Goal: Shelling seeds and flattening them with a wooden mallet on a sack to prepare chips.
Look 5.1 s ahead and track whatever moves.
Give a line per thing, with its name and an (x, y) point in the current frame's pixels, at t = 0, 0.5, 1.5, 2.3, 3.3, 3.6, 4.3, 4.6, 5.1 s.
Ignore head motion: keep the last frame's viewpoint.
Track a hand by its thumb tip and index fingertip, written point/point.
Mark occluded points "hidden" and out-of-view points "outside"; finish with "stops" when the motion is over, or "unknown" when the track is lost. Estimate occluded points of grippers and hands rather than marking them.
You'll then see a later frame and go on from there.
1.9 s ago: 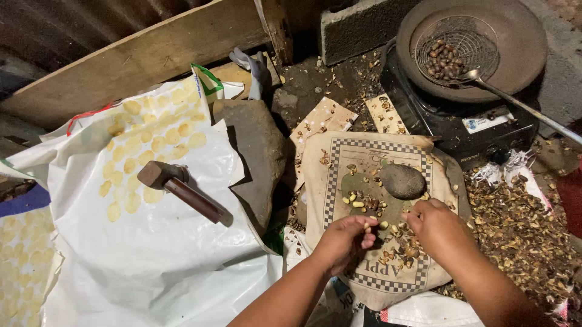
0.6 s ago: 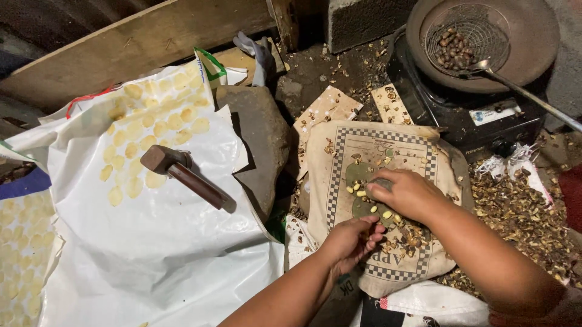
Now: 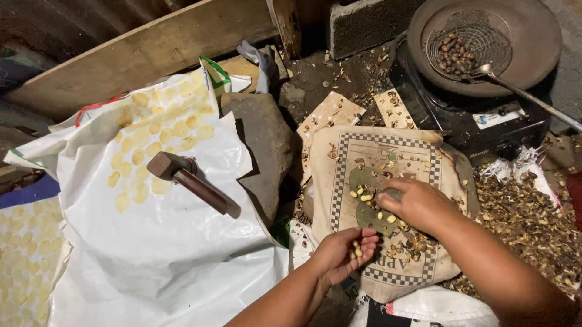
round grey stone: (394, 196) (415, 175) (425, 180) stops
handful of shelled yellow seeds: (356, 251) (347, 240) (355, 234) hidden (345, 224) (350, 225) (362, 227) (367, 227) (383, 240)
left hand: (356, 227)/(371, 232) (349, 223)/(360, 227) (350, 217)/(366, 222) (351, 204)/(359, 194) (339, 205)/(346, 212) (353, 216)/(359, 219) (365, 192)/(373, 193) (360, 209)/(375, 213) (376, 211)/(401, 214)
right hand: (378, 199)/(386, 182) (401, 207)/(403, 198) (402, 219)/(392, 208) (414, 226)/(418, 228) (378, 209)/(371, 196) (395, 209)/(387, 224) (398, 222)/(384, 217) (412, 227)/(407, 217) (381, 218)/(387, 206)

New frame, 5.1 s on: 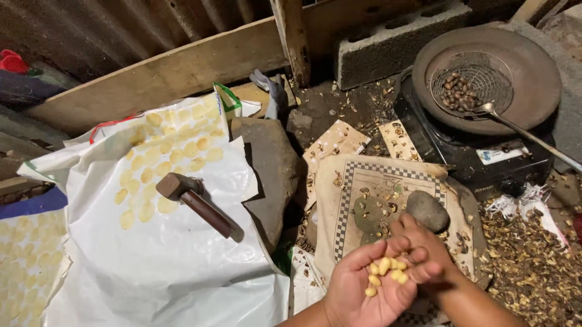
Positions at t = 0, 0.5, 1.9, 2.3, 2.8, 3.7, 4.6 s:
wooden mallet: (189, 198) (189, 198) (189, 198) (189, 198) (189, 198) (189, 198) (243, 189)
handful of shelled yellow seeds: (386, 272) hidden (371, 265) (373, 266) (363, 255) (301, 191) hidden
left hand: (379, 241)/(404, 246) (371, 229)/(384, 223) (369, 242)/(383, 251) (370, 247)/(385, 249) (360, 240)/(374, 239) (267, 148)/(306, 169) (163, 186)/(161, 180)
right hand: (383, 246)/(389, 234) (387, 252)/(385, 239) (418, 262)/(411, 241) (418, 264)/(414, 256) (405, 254)/(405, 251) (277, 172)/(272, 181) (241, 205)/(254, 193)

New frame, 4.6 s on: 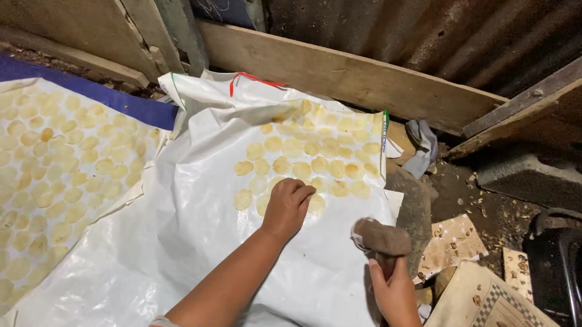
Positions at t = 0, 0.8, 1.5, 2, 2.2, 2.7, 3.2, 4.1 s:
wooden mallet: (386, 250) (394, 249) (462, 216) (395, 213) (412, 204) (394, 204) (396, 200) (377, 197)
left hand: (309, 198)/(312, 191) (313, 199)/(314, 193) (369, 208)/(373, 190) (316, 197)/(313, 193) (360, 211)/(360, 209) (297, 204)/(293, 189) (300, 203)/(299, 198) (289, 198)/(291, 192)
right hand: (371, 262)/(384, 255) (379, 254)/(401, 248) (432, 219)/(429, 223) (382, 217)/(401, 211) (400, 211)/(407, 219) (382, 217)/(396, 218) (382, 207)/(395, 215) (366, 205)/(384, 208)

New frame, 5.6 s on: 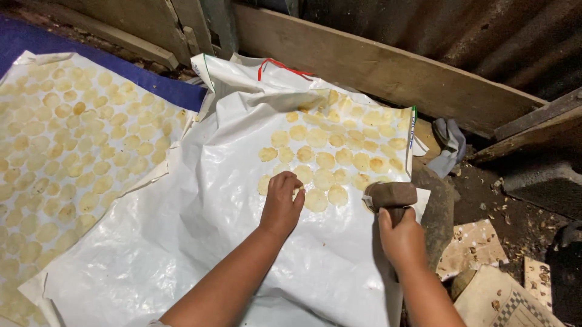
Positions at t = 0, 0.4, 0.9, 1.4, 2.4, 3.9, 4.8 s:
wooden mallet: (393, 205) (387, 206) (368, 213) (398, 206) (380, 212) (395, 203) (383, 232)
left hand: (302, 193)/(300, 186) (349, 221)/(348, 216) (298, 189)/(297, 179) (338, 218)/(348, 208) (324, 227)/(332, 218) (311, 191)/(304, 160) (320, 242)/(316, 204)
right hand: (387, 204)/(406, 208) (378, 212)/(394, 217) (360, 217)/(380, 219) (388, 216)/(401, 224) (370, 223)/(382, 231) (386, 211)/(402, 217) outside

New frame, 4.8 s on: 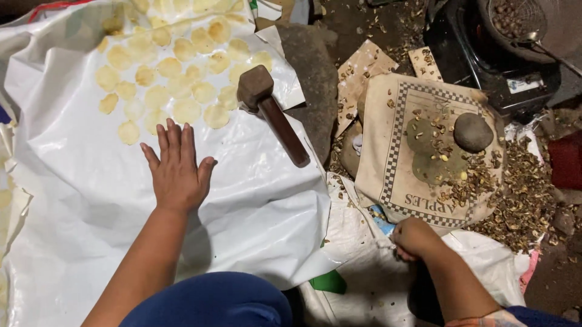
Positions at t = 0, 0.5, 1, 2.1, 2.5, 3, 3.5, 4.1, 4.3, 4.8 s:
wooden mallet: (268, 106) (268, 106) (268, 106) (268, 106) (268, 106) (263, 102) (252, 75) (250, 97) (217, 125) (213, 100)
left hand: (214, 155)/(186, 124) (210, 156)/(184, 127) (211, 154)/(183, 125) (189, 152)/(168, 125) (227, 168)/(249, 165) (189, 146)/(196, 142) (161, 146)/(155, 137) (173, 145)/(167, 139) (149, 164)/(144, 149) (156, 148)/(144, 130)
right hand: (392, 238)/(396, 245) (368, 220)/(372, 218) (475, 176)/(473, 177) (441, 155)/(446, 153) (438, 150)/(442, 152) (256, 107)/(276, 81) (233, 97)/(256, 97) (225, 132)/(234, 131) (200, 141)/(216, 124) (185, 118)/(210, 116)

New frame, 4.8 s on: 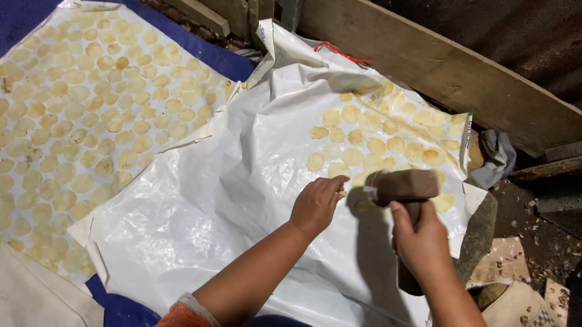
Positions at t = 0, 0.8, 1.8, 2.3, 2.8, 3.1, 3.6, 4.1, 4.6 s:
wooden mallet: (407, 201) (364, 193) (353, 202) (358, 200) (366, 203) (385, 276) (417, 230) (411, 228) (431, 227)
white plastic sack with flattened chips: (309, 198) (309, 198) (309, 198) (309, 198) (309, 198) (313, 194) (325, 173) (329, 167) (341, 171)
left hand: (338, 194)/(346, 179) (306, 234)/(313, 224) (313, 186)/(321, 166) (306, 185)/(315, 160) (304, 185)/(315, 162) (357, 181)/(364, 160) (390, 158)/(391, 126) (463, 144)/(457, 130) (436, 145)/(435, 134)
right hand: (393, 204)/(405, 214) (355, 207)/(377, 197) (349, 214)/(369, 205) (353, 211)/(376, 202) (358, 210)/(376, 209) (376, 296)/(395, 278) (394, 248)/(409, 235) (383, 243)/(401, 234) (391, 236)/(405, 235)

